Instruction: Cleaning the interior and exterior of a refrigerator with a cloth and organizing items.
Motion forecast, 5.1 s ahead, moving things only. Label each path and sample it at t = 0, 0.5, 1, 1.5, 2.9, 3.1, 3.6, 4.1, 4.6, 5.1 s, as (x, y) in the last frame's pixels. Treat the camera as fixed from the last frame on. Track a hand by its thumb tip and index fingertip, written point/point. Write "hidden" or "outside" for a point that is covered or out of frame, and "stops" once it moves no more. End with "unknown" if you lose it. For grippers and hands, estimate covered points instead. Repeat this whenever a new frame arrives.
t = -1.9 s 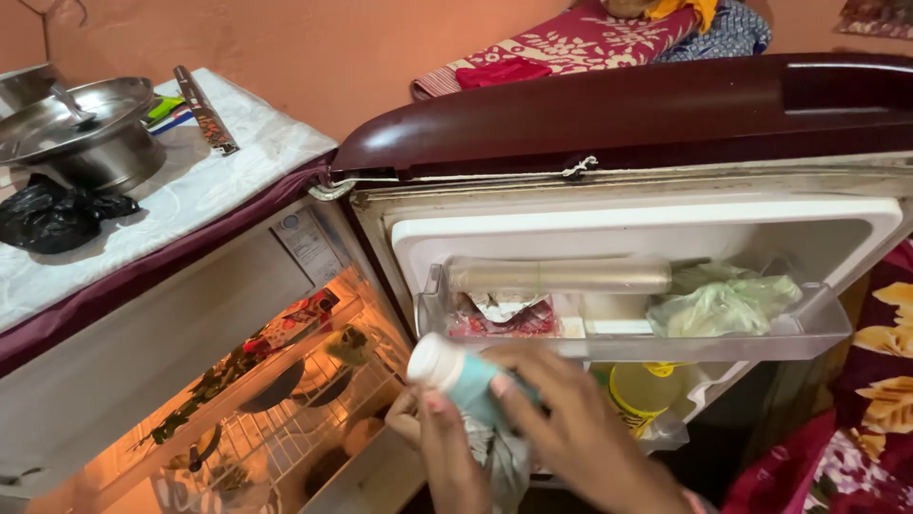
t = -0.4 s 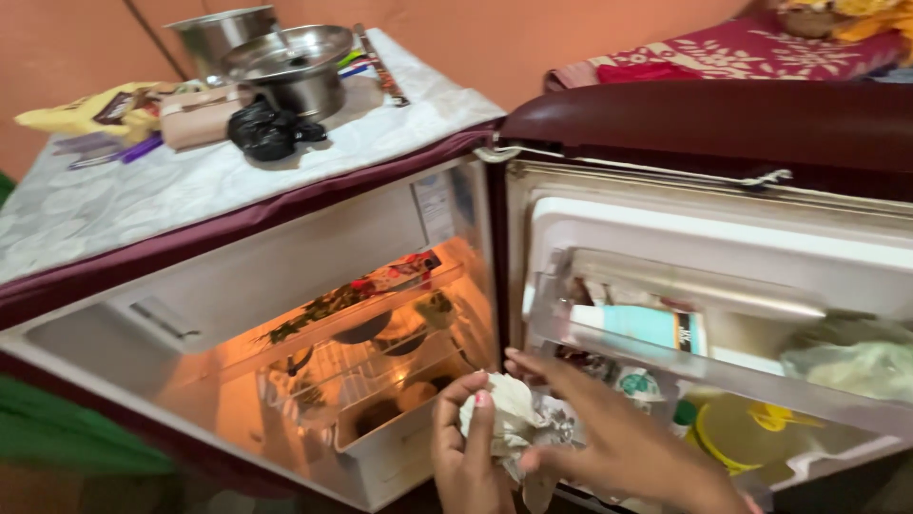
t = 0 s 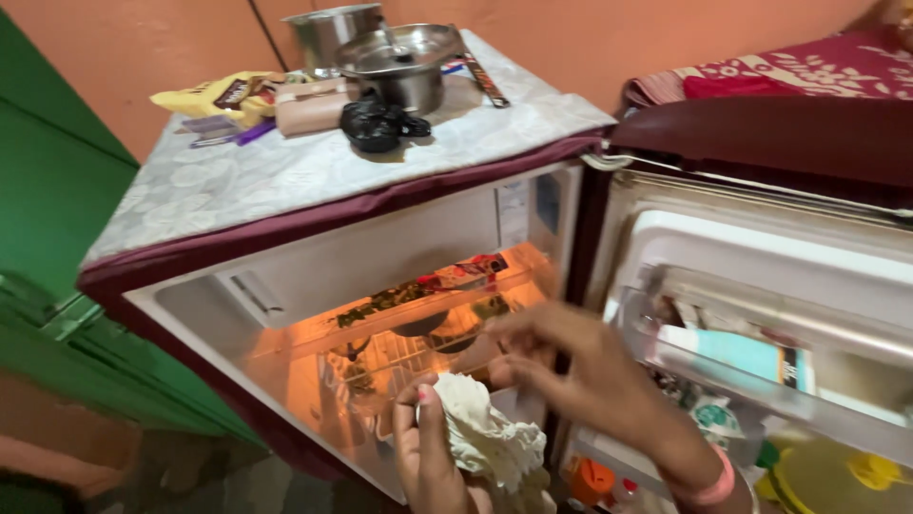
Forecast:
white cleaning cloth: (489, 440) (393, 412) (398, 389) (478, 446) outside outside outside outside (507, 445) (428, 418)
small black plastic bag: (378, 124) (364, 127) (370, 198) (484, 356) (879, 397) outside (854, 389) (854, 390) (854, 390) hidden
left hand: (423, 393)/(431, 379) (325, 373)/(348, 362) (369, 330)/(363, 306) (462, 381)/(472, 367) (712, 462)/(707, 443) (768, 474)/(769, 463) (719, 448)/(722, 438) (609, 418)/(615, 408) (422, 447)/(423, 427) (425, 420)/(421, 397)
right hand: (507, 368)/(495, 329) (366, 159)/(380, 117) (402, 229)/(388, 187) (492, 403)/(512, 343) (907, 435)/outside outside (905, 398)/outside (759, 452)/(763, 426) (549, 462)/(540, 415) (431, 431)/(429, 404)

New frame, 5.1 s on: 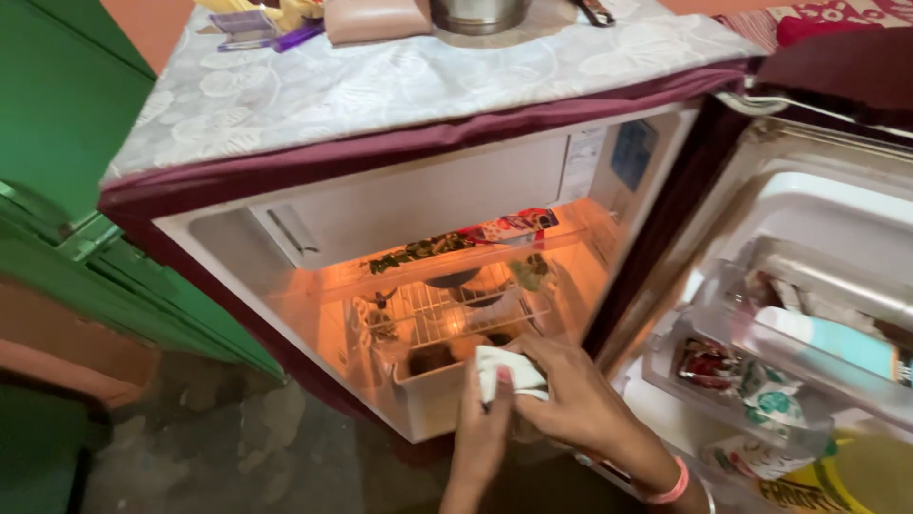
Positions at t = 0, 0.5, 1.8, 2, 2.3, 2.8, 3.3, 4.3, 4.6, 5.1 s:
white cleaning cloth: (509, 374) (458, 368) (457, 358) (466, 360) (488, 367) (515, 389) (497, 399) (495, 374) (501, 395) (507, 422)
dark soy sauce pouch: (509, 226) (509, 226) (512, 268) (507, 269) (512, 252) (475, 310) (470, 337) (463, 309) (467, 324) (478, 343)
red and white ketchup pouch: hidden hidden hidden (523, 232) (523, 232) (523, 232) (523, 232) (490, 228) (482, 246) (489, 255)
left hand: (504, 376)/(493, 350) (439, 323)/(429, 310) (416, 323)/(432, 324) (425, 328)/(429, 338) (464, 318)/(460, 331) (498, 335)/(488, 309) (458, 352)/(472, 346) (457, 323)/(467, 325) (459, 340)/(468, 345) (473, 358)/(488, 363)
right hand: (521, 390)/(515, 360) (522, 249)/(517, 258) (519, 289)/(524, 257) (518, 282)/(519, 265) (532, 264)/(530, 254) (498, 339)/(485, 313) (521, 266)/(518, 253) (498, 242)/(507, 224) (501, 252)/(509, 226) (511, 253)/(522, 238)

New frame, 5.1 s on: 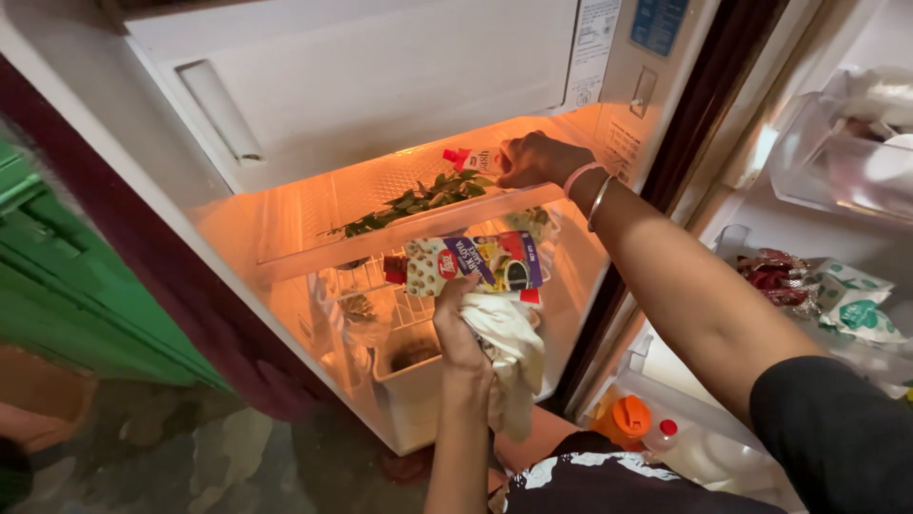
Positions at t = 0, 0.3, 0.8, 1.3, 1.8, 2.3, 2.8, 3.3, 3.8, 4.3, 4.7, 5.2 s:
white cleaning cloth: (508, 350) (510, 345) (520, 344) (585, 374) (830, 429) outside outside outside outside outside (882, 374) (749, 351)
dark soy sauce pouch: (471, 263) (471, 261) (485, 264) (495, 318) (617, 368) outside outside outside outside stops
red and white ketchup pouch: (482, 160) (489, 157) (490, 180) (566, 271) (781, 323) outside outside outside (907, 201) (865, 197) (860, 208) (860, 208)
left hand: (466, 277)/(484, 284) (466, 273)/(473, 281) (483, 273)/(494, 271) (543, 293)/(572, 278) (796, 340)/(746, 254) outside outside/(891, 179) outside outside outside/(897, 236) (824, 283)/(818, 264) (685, 321)/(677, 306)
right hand: (502, 183)/(513, 169) (523, 180)/(518, 165) (551, 201)/(548, 198) (636, 326)/(621, 302) (846, 327)/(798, 305) outside outside outside outside outside outside (759, 390)/(769, 322)

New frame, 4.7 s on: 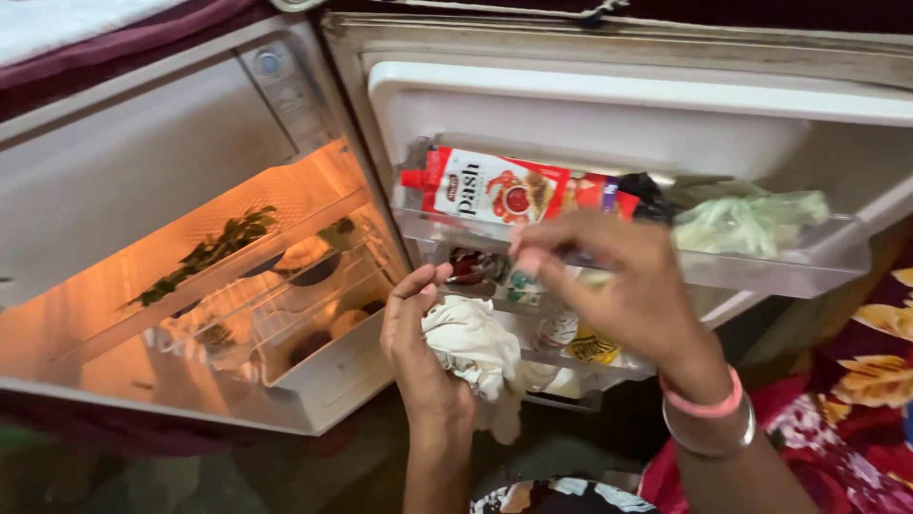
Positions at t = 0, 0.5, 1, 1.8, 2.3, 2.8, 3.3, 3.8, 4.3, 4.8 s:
white cleaning cloth: (475, 350) (417, 346) (303, 364) (240, 270) (225, 273) (208, 124) (82, 114) (8, 256) (226, 128) (6, 266)
left hand: (423, 291)/(428, 270) (360, 340)/(369, 320) (262, 368)/(303, 343) (109, 349)/(138, 341) (94, 337)/(129, 328) (83, 310)/(111, 299) (82, 307)/(63, 307) (61, 320)/(18, 314) (43, 335)/outside (42, 369)/outside
right hand: (533, 248)/(531, 224) (426, 376)/(421, 319) (283, 393)/(275, 362) (248, 283)/(242, 244) (241, 289)/(224, 251) (208, 134)/(211, 110) (89, 139)/(78, 86) outside (237, 153)/(237, 111) (35, 304)/(19, 243)

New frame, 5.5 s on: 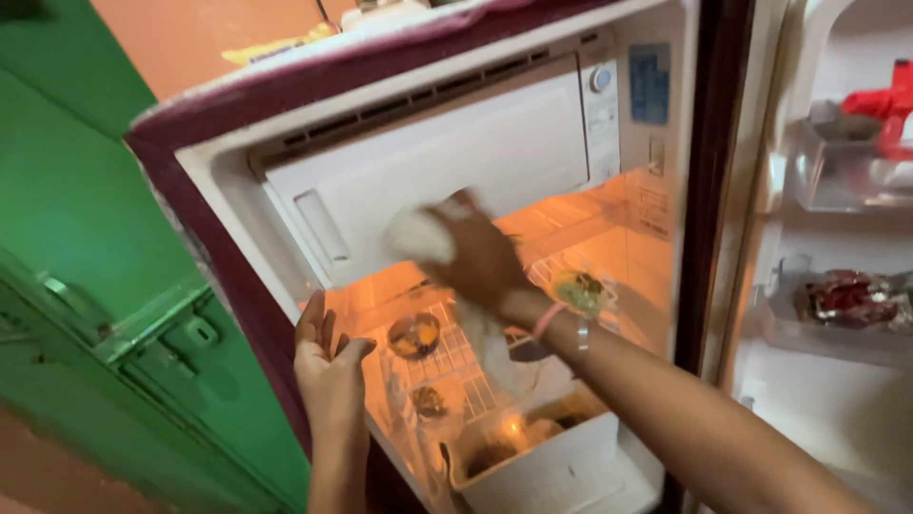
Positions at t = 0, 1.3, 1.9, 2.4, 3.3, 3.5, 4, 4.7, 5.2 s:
white cleaning cloth: (425, 240) (519, 137) (626, 205) (450, 288) (579, 247) (526, 299) (565, 486) (610, 409) (619, 420)
left hand: (366, 341)/(316, 293) (407, 313)/(384, 257) (429, 317)/(398, 293) (423, 347)/(385, 299) (447, 347)/(404, 303) (446, 358)/(404, 310) (551, 504)/(543, 483) outside/(576, 511) outside/(607, 506)
right hand: (424, 263)/(421, 207) (509, 166)/(528, 104) (613, 195)/(635, 167) (459, 327)/(460, 271) (573, 259)/(591, 228) (531, 313)/(534, 283) (571, 480)/(566, 432) (601, 388)/(620, 372) (567, 410)/(563, 383)

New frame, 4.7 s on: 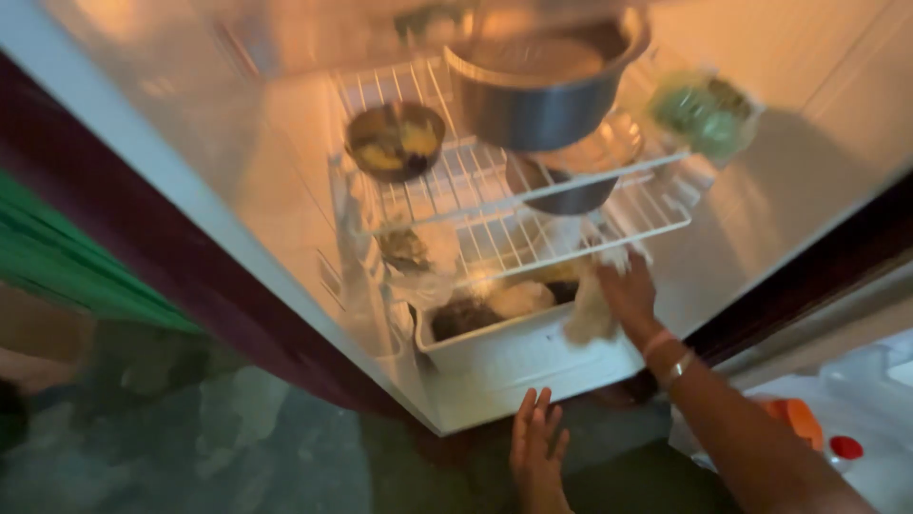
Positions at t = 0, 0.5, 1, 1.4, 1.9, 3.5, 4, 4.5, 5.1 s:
white cleaning cloth: (599, 293) (608, 308) (459, 359) (537, 356) (473, 365) hidden hidden outside hidden
left hand: (535, 415)/(532, 396) (571, 412)/(567, 395) (507, 418)/(506, 406) (484, 409)/(481, 389) (474, 408)/(444, 391) unknown
right hand: (599, 267)/(625, 253) (548, 283)/(552, 252) (475, 368)/(451, 340) (544, 356)/(551, 334) (474, 345)/(468, 345) outside unknown

